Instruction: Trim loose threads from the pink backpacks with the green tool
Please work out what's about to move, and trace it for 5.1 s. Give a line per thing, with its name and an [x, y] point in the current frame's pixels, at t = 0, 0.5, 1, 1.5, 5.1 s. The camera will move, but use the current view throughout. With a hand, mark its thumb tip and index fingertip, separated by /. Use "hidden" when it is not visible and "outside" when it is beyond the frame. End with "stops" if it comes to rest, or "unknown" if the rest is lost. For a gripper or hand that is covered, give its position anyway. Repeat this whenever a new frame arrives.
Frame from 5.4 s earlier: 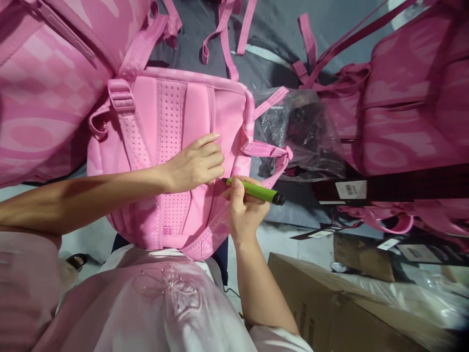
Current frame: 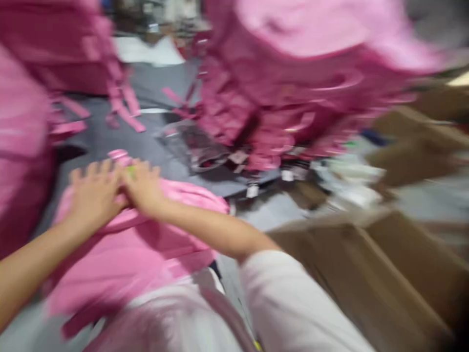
green thread trimming tool: [131, 172] [135, 179] [147, 186] [136, 202] [131, 216]
pink backpack: [139, 244] [145, 232] [140, 225] [136, 225] [163, 227]
left hand: [132, 194]/[124, 164] [121, 206]/[124, 168] [120, 200]/[122, 167] [115, 194]/[120, 168] [94, 221]/[91, 178]
right hand: [126, 191]/[120, 172] [137, 197]/[126, 170] [139, 197]/[137, 174] [128, 205]/[124, 204] [117, 223]/[118, 232]

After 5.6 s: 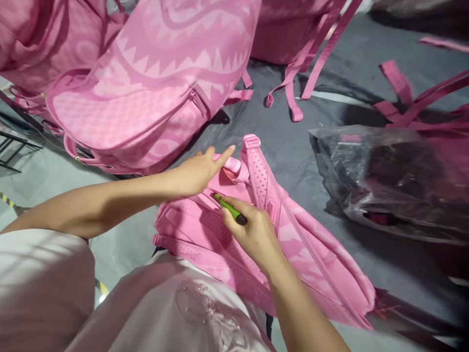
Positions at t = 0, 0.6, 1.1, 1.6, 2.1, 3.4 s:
green thread trimming tool: [231, 209] [226, 207] [226, 203] [228, 204] [222, 202] hidden
pink backpack: [253, 240] [255, 239] [254, 237] [254, 239] [241, 239] [238, 211]
right hand: [222, 208]/[217, 196] [218, 202]/[214, 191] [217, 201]/[213, 191] [218, 200]/[213, 190] [217, 200]/[210, 189] [392, 212]/[388, 207]

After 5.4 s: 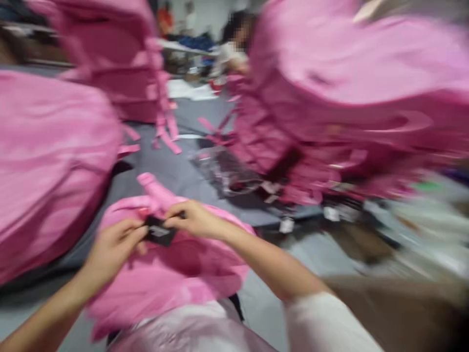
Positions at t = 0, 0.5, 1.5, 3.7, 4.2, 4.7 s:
green thread trimming tool: hidden [181, 241] [174, 215] hidden outside hidden
pink backpack: [169, 264] [169, 264] [156, 247] hidden hidden outside
small black tag: [159, 232] [142, 228] hidden hidden hidden hidden
left hand: [145, 230]/[145, 238] [128, 241]/[137, 234] [116, 252]/[93, 232] unknown
right hand: [158, 228]/[158, 231] [148, 220]/[159, 234] [139, 235]/[138, 234] unknown

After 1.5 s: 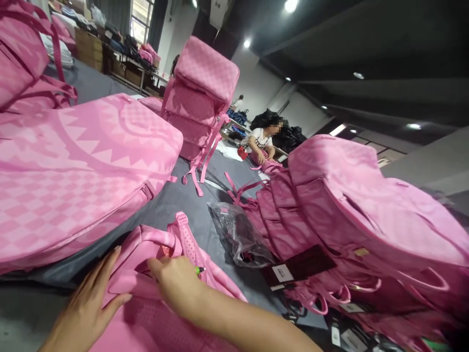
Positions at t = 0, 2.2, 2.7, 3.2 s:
green thread trimming tool: [198, 270] hidden outside hidden
pink backpack: [161, 298] hidden hidden [121, 41]

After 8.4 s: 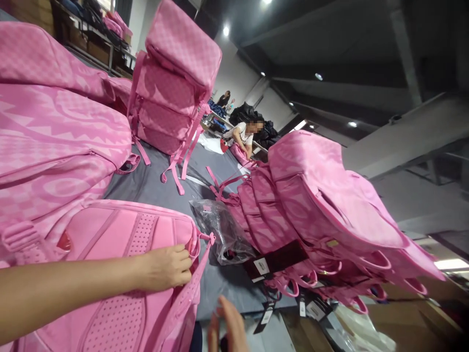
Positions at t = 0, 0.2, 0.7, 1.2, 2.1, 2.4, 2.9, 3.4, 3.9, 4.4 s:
green thread trimming tool: hidden hidden outside outside [191, 265] [194, 257] [209, 276] [212, 273] [200, 284] [206, 291]
pink backpack: [117, 284] [115, 284] [118, 284] [118, 286] [125, 267] [127, 264] [128, 269] [125, 272] [125, 276] [148, 283]
left hand: [184, 276]/[179, 279] [181, 281]/[180, 280] [184, 283]/[176, 256] [186, 276]/[180, 257] [189, 285]/[184, 266] [186, 266]/[180, 264] [192, 268]/[179, 260] [189, 265]/[179, 262] [180, 278]/[176, 277] [174, 287]/[169, 291]
right hand: [211, 319]/[214, 299] [180, 307]/[178, 288] [184, 305]/[191, 281] [187, 309]/[195, 285] [203, 239]/[202, 238] [200, 245]/[198, 242] [233, 272]/[217, 263] [209, 267]/[214, 268] [189, 279]/[197, 267] [199, 284]/[206, 270]

